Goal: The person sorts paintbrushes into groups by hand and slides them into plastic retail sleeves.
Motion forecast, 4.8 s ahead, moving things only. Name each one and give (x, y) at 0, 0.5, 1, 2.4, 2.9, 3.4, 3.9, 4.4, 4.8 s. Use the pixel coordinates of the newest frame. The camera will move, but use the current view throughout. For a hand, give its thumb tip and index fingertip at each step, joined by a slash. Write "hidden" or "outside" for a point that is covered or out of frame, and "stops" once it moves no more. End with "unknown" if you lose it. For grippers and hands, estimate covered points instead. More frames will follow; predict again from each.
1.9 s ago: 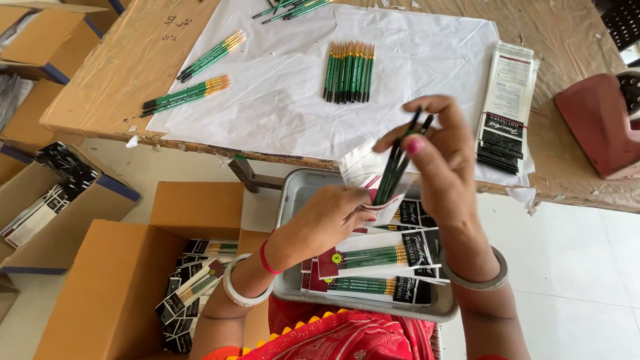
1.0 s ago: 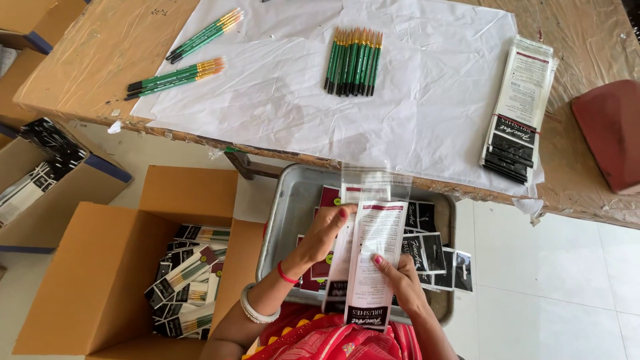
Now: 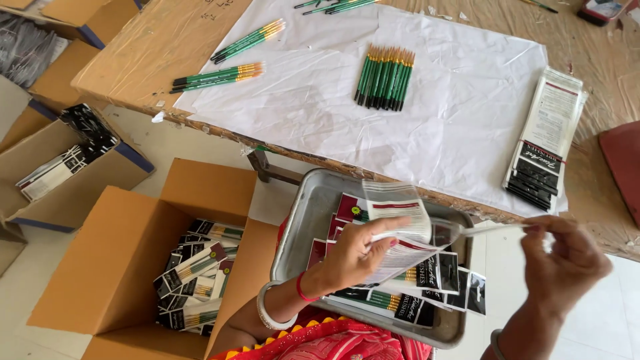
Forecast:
clear printed brush sleeve: (395, 260) (383, 256) (379, 261) hidden hidden hidden (403, 279) stops
clear printed brush sleeve: (396, 210) (364, 201) (374, 199) (331, 249) (329, 235) (328, 226) (380, 201) (407, 225) (420, 231)
small set of green paintbrushes: (216, 78) (216, 78) (216, 78) (216, 78) (207, 68) (260, 92) (564, 180) (444, 225) hidden
left hand: (393, 242)/(409, 223) (373, 225)/(382, 212) (360, 235)/(370, 231) (331, 250)/(328, 236) unknown
right hand: (533, 223)/(534, 221) (415, 235)/(415, 233) (418, 238)/(411, 239) (327, 209)/(334, 217) (220, 79)/(209, 57) (259, 107)/(266, 91) (575, 175)/(525, 214) (516, 190)/(466, 162) (402, 261)/(415, 228)

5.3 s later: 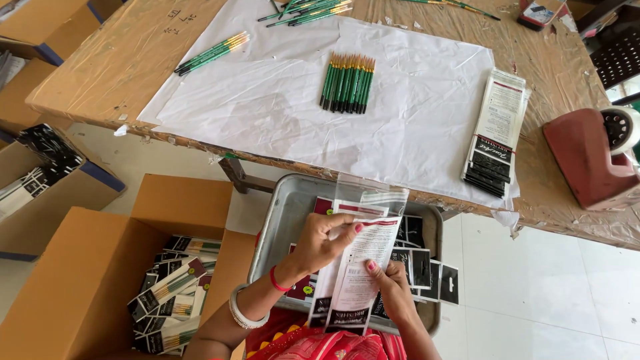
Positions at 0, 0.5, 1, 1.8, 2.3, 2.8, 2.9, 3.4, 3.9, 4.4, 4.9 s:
clear printed brush sleeve: (362, 270) (360, 256) (380, 262) (354, 277) (345, 270) (398, 264) (385, 255) stops
clear printed brush sleeve: (330, 272) (366, 199) (369, 229) (348, 217) (338, 209) (309, 229) (323, 214) (338, 244) (284, 148) (276, 140) (268, 139)
small set of green paintbrushes: (211, 54) (211, 54) (211, 54) (211, 54) (211, 54) (211, 54) (211, 54) (211, 54) (211, 54) (215, 44) (323, 29)
left hand: (358, 231)/(365, 224) (369, 233)/(377, 216) (365, 251)/(382, 229) (343, 252)/(353, 247) (339, 243)/(333, 234) (321, 214)/(318, 183) (325, 218)/(328, 200) (338, 248)/(345, 235) (277, 125)/(274, 125) (275, 127)/(276, 120) (266, 134)/(268, 134)
right hand: (370, 266)/(360, 266) (379, 229)/(380, 211) (479, 224)/(479, 221) (393, 250)/(391, 253) (372, 244)/(376, 238) (378, 271)/(383, 236) (361, 283)/(366, 235) (356, 203)/(350, 205) (269, 55)/(267, 52) (214, 49)/(208, 47) (304, 55)/(326, 60)

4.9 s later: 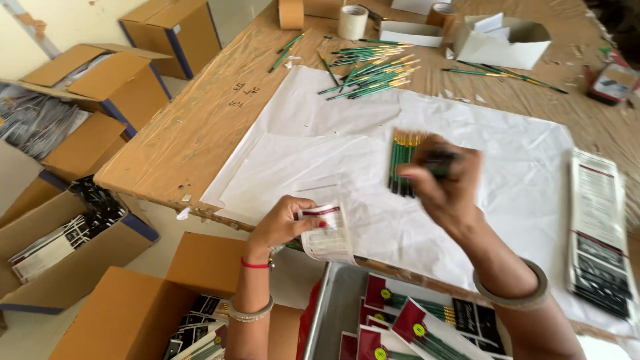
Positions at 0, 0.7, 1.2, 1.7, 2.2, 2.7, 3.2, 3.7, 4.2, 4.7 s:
clear printed brush sleeve: (325, 228) outside outside outside outside outside outside outside outside outside
small set of green paintbrushes: (436, 160) outside hidden hidden hidden hidden hidden hidden hidden hidden
left hand: (324, 224)/(324, 221) outside/(448, 359) outside outside outside outside outside outside outside outside
right hand: (396, 169)/(414, 170) outside outside outside outside outside outside outside outside outside

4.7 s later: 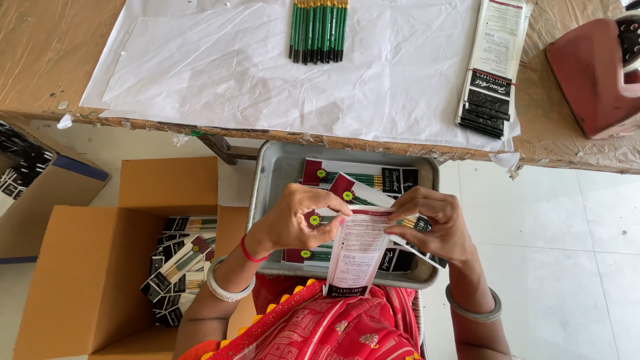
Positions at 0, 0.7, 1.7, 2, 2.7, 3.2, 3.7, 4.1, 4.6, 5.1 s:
clear printed brush sleeve: (357, 252) (346, 224) (345, 207) stops
large bunch of green paintbrushes: (329, 28) (329, 28) (329, 28) (339, 31) outside (353, 31) stops
left hand: (341, 219)/(345, 216) (271, 183)/(273, 182) (281, 86)/(288, 75) outside/(292, 16) outside (349, 20)/(354, 10) (350, 23)/(352, 17) (350, 21)/(351, 17) (352, 22)/(348, 22) (338, 23)/(337, 20)
right hand: (397, 224)/(390, 219) (359, 260)/(356, 220) (372, 103)/(366, 98) (337, 17)/(363, 23) outside (332, 73)/(326, 62) (329, 78)/(326, 67) stops

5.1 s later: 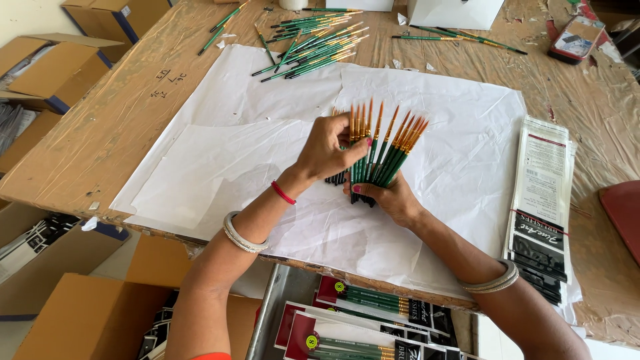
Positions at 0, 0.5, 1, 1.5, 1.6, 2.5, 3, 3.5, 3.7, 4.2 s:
large bunch of green paintbrushes: (382, 156) (318, 245) (374, 156) (373, 156) (373, 157) (387, 159) (367, 149) (359, 162) (367, 159) (364, 155)
small set of green paintbrushes: hidden hidden hidden hidden hidden (327, 136) (157, 149) (165, 158) stops
single green paintbrush: hidden (279, 105) (275, 65) stops
left hand: (367, 142)/(365, 138) (299, 102)/(303, 99) (379, 143)/(380, 134) (380, 142)/(380, 139) (382, 146)/(379, 139) (340, 121)/(348, 125) (195, 148)/(178, 132) (362, 137)/(368, 121) (391, 142)/(394, 137) (378, 135)/(394, 127)
right hand: (352, 189)/(350, 177) (337, 235)/(319, 219) (353, 182)/(345, 174) (354, 185)/(348, 172) (354, 187)/(348, 174) (354, 174)/(346, 171) (360, 181)/(355, 173) (348, 188)/(339, 179) (352, 190)/(342, 179) (352, 192)/(341, 182)

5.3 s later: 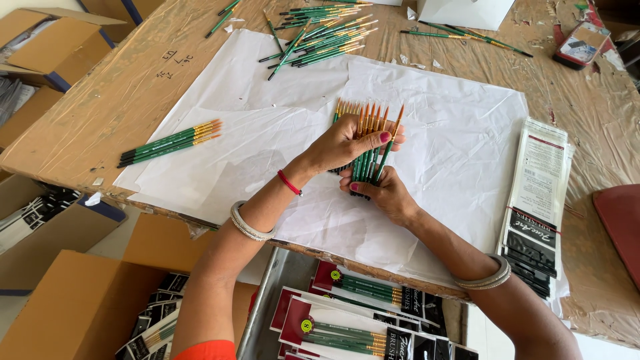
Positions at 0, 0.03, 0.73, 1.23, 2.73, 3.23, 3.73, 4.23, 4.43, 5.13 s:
large bunch of green paintbrushes: (370, 153) (370, 153) (321, 100) (261, 119) (242, 122) stops
large bunch of green paintbrushes: (344, 137) (344, 137) (344, 137) (344, 137) (363, 144) (358, 147) (361, 147) (357, 148) (361, 145) (357, 149)
single green paintbrush: (388, 148) (388, 148) (414, 146) (401, 140) hidden hidden hidden hidden hidden hidden
pair of green paintbrushes: hidden hidden hidden hidden hidden hidden hidden (276, 77) (311, 98) (346, 125)
left hand: (387, 137)/(401, 132) (388, 137)/(400, 132) (329, 77)/(341, 93) (291, 112)/(272, 103) (369, 144)/(373, 133) (364, 139)/(369, 130) (360, 131)/(363, 127) (276, 68)/(287, 66) (337, 98)/(342, 97) (369, 138)/(372, 133)
right hand: (352, 187)/(344, 176) (352, 187)/(344, 176) (372, 161)/(358, 158) (384, 154)/(378, 153) (345, 170)/(342, 157) (343, 176)/(339, 162) (347, 173)/(340, 158) (343, 177)/(334, 167) stops

